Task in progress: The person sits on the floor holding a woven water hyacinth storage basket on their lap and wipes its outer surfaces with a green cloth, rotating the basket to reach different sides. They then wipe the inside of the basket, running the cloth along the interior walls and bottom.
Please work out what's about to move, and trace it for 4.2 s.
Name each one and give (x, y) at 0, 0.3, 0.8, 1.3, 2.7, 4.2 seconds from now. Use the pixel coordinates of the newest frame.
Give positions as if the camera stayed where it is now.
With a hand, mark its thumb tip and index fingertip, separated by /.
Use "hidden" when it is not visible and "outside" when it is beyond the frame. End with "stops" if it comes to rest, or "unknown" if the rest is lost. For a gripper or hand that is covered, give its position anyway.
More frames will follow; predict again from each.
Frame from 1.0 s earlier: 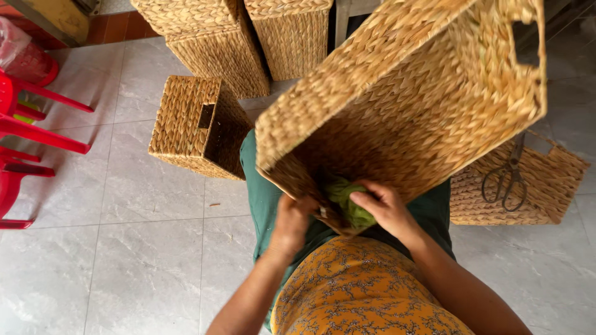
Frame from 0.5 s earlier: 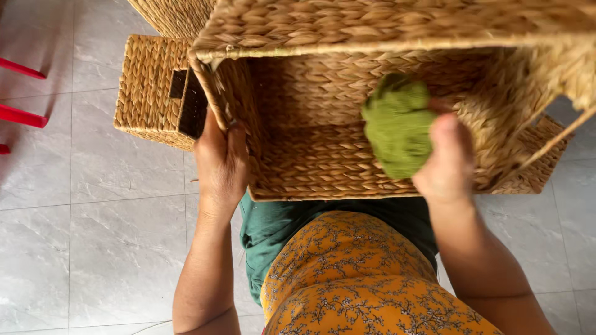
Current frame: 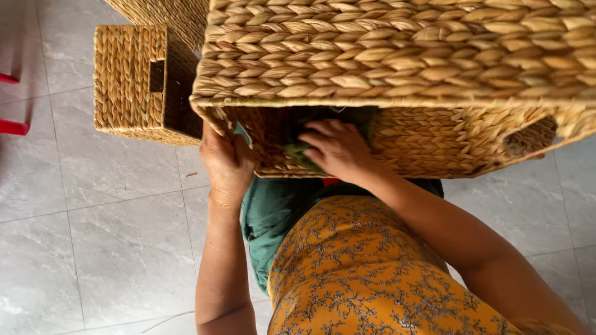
large woven water hyacinth basket: (391, 84) (387, 89) (375, 96) (357, 100) stops
green cloth: (328, 132) (378, 123) (293, 131) (365, 124) (284, 135) (377, 115)
left hand: (232, 137)/(222, 105) (237, 137)/(209, 89) (212, 140)/(191, 96) (220, 112)/(207, 74) (221, 112)/(213, 71) (229, 103)/(203, 58)
right hand: (309, 153)/(305, 137) (408, 123)/(411, 111) (273, 157)/(273, 143) (379, 129)/(379, 113) (273, 174)/(269, 157) (372, 134)/(375, 121)

